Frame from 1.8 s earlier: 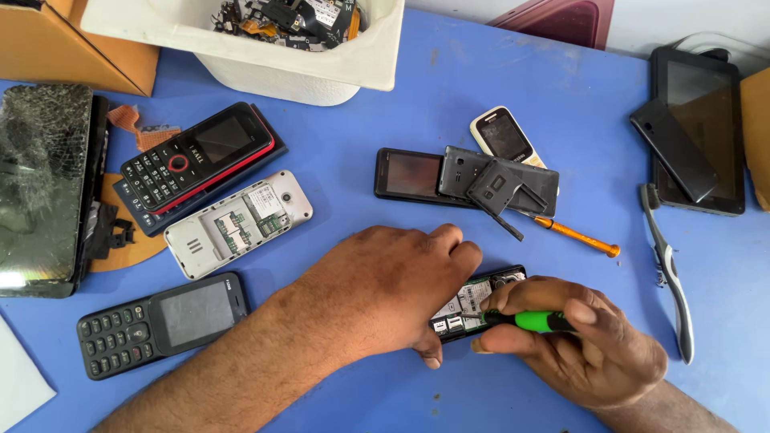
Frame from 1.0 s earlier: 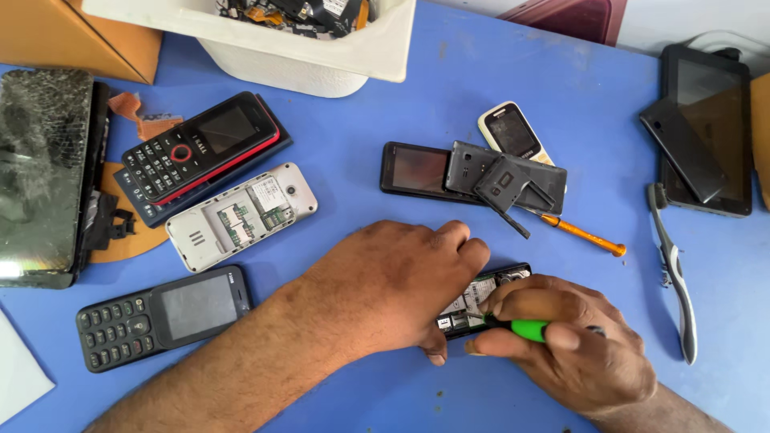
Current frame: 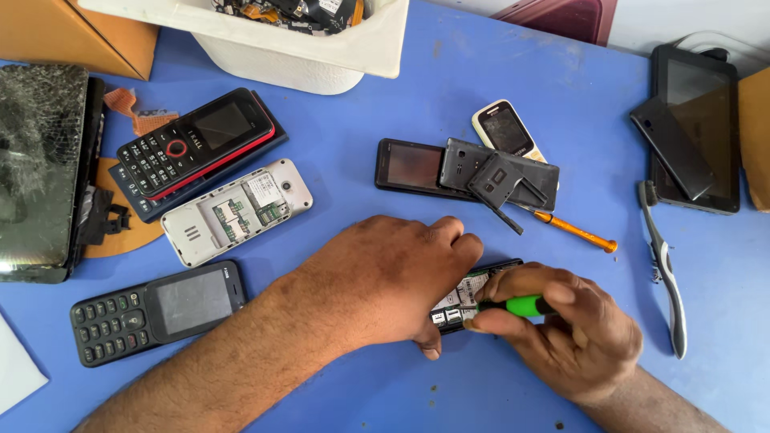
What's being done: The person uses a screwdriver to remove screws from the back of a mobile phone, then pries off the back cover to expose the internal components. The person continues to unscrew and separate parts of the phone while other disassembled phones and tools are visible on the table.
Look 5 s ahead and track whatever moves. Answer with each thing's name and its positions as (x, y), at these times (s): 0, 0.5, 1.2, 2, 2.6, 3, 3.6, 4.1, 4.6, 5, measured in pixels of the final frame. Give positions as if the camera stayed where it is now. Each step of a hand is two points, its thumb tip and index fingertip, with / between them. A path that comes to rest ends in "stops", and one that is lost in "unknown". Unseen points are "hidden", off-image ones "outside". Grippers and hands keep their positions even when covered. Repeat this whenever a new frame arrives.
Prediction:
green and black screwdriver: (521, 307) (521, 323) (552, 293) (516, 307) (520, 310) (506, 312) (513, 307) (509, 320) (515, 316) (569, 272)
left hand: (426, 358)/(459, 264) (423, 360)/(456, 263) (423, 300)/(415, 291) (422, 284)/(420, 279) (420, 287)/(418, 279) (414, 292)/(419, 275) (421, 291)/(426, 281) (410, 301)/(431, 275) (418, 299)/(433, 276) (426, 308)/(437, 279)
right hand: (480, 321)/(544, 260) (476, 335)/(549, 306) (507, 321)/(587, 266) (474, 311)/(541, 287) (479, 310)/(529, 278) (470, 312)/(547, 291) (481, 305)/(562, 295) (478, 314)/(559, 310) (483, 304)/(522, 300) (538, 260)/(635, 244)

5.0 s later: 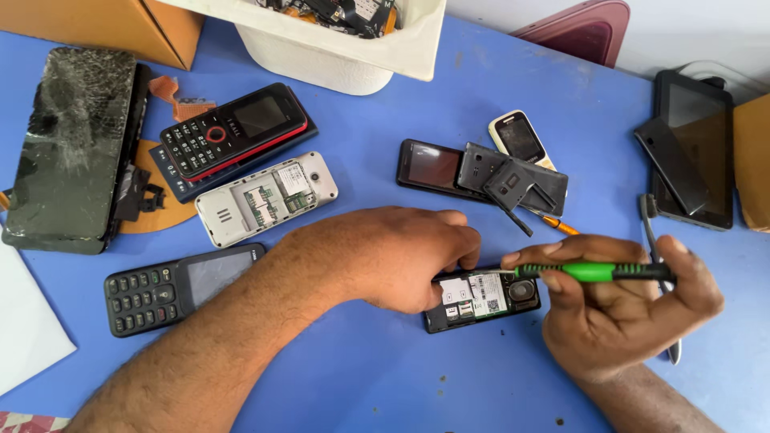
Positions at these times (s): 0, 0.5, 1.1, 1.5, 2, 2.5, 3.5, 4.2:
green and black screwdriver: (582, 272) (577, 254) (575, 253) (573, 254) (574, 251) (566, 254) (495, 105) (506, 134)
black phone with exposed back: (481, 297) (483, 297) (482, 302) (482, 303) (484, 299) (479, 304) (469, 300) (451, 300)
left hand: (442, 302)/(452, 275) (439, 298)/(461, 271) (442, 293)/(463, 274) (446, 295)/(461, 275) (443, 288)/(466, 271) (503, 299)/(491, 251) (483, 149)/(456, 157) (488, 169)/(466, 164)
right hand: (552, 261)/(648, 247) (550, 252)/(641, 220) (546, 249)/(634, 215) (545, 250)/(633, 213) (549, 250)/(633, 217) (537, 251)/(617, 225) (483, 284)/(470, 242) (441, 283)/(444, 271)

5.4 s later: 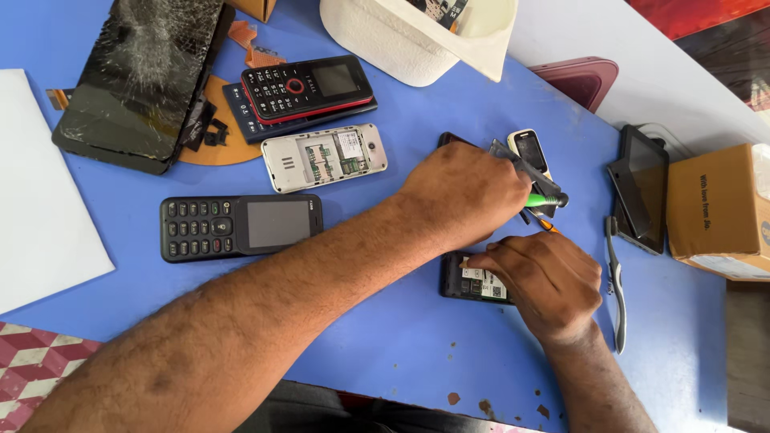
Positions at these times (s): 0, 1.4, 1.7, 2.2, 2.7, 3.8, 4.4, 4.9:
green and black screwdriver: (535, 200) (524, 191) (521, 198) (520, 198) (520, 197) (517, 200) (518, 198) (533, 197)
left hand: (493, 195)/(487, 197) (478, 193)/(475, 197) (477, 197)/(472, 202) (474, 197)/(472, 201) (469, 199)/(468, 202) (471, 197)/(468, 200) (472, 200)/(468, 200) (512, 206)/(491, 203)
right hand: (467, 260)/(493, 255) (472, 259)/(493, 260) (483, 279)/(486, 263) (495, 272)/(474, 267) (488, 273)/(476, 266) (484, 283)/(477, 271) (485, 283)/(477, 271) (612, 220)/(604, 231)

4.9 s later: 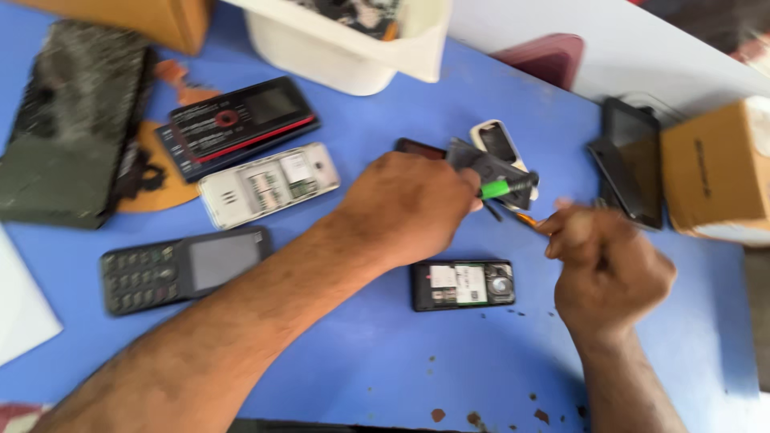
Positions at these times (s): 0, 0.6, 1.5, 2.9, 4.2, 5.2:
green and black screwdriver: (492, 190) (636, 219) (648, 227) (599, 266) (623, 250) (617, 256)
black phone with exposed back: (463, 284) (489, 284) (461, 252) (471, 226) (481, 213) (477, 214)
left hand: (471, 204)/(452, 202) (539, 282)/(528, 222) (492, 284)/(520, 218) (498, 249)/(520, 181) (503, 227)/(525, 162) (499, 234)/(520, 162)
right hand: (571, 207)/(566, 218) (666, 205)/(618, 211) (683, 214)/(666, 196) (587, 250)/(609, 247) (636, 260)/(633, 237) (606, 256)/(618, 233)

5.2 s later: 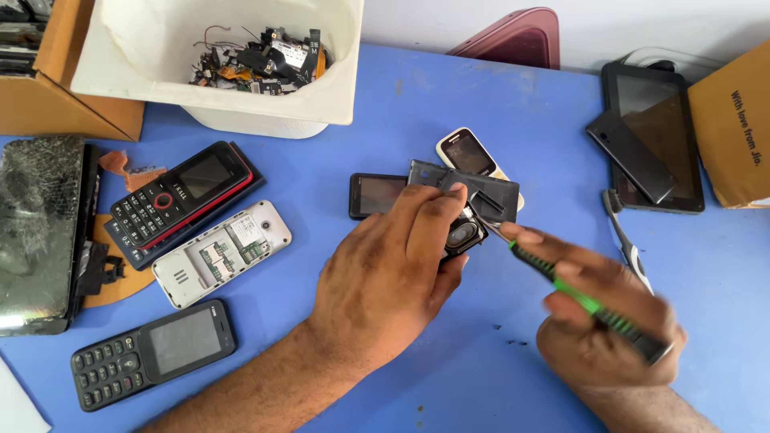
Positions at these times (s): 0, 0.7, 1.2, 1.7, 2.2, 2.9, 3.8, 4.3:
green and black screwdriver: (570, 292) (550, 312) (559, 302) (588, 263) (587, 273) (617, 263) (575, 298) (568, 316)
black phone with exposed back: (436, 244) (437, 244) (436, 245) (437, 245) (437, 247) (432, 240) (470, 265) (475, 272)
left hand: (457, 266)/(455, 189) (460, 265)/(457, 189) (458, 265)/(455, 188) (455, 266)/(453, 192) (457, 268)/(456, 193) (479, 262)/(438, 169) (436, 206)/(449, 189) (439, 206)/(465, 184)
right hand: (554, 296)/(572, 261) (515, 310)/(560, 283) (531, 299)/(554, 271) (583, 269)/(590, 243) (568, 282)/(590, 246) (656, 292)/(624, 243) (561, 299)/(588, 269) (551, 320)/(572, 286)

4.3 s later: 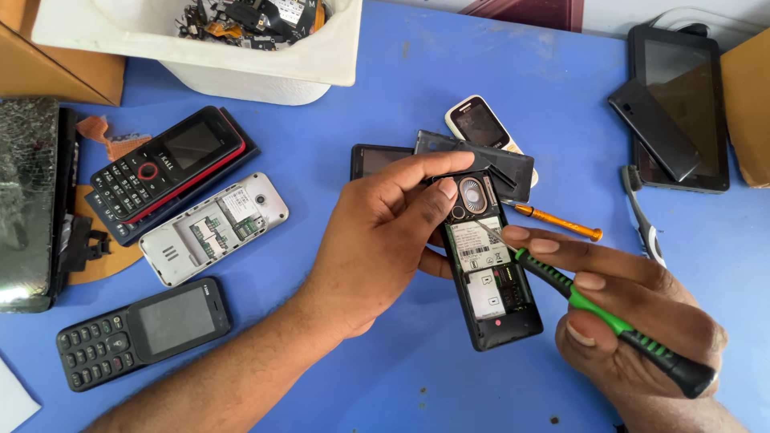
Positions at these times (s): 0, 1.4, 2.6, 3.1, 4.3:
green and black screwdriver: (590, 307) (547, 311) (576, 276) (542, 278) (549, 260)
black phone with exposed back: (486, 257) (471, 241) (463, 280) stops
left hand: (449, 186)/(477, 162) (437, 178)/(457, 155) (459, 194)/(478, 180) (456, 200)/(473, 190) (456, 202)/(470, 187)
right hand: (571, 310)/(595, 274) (503, 314)/(546, 285) (542, 244)/(544, 234) (526, 251)/(487, 238) (519, 231)/(511, 220)

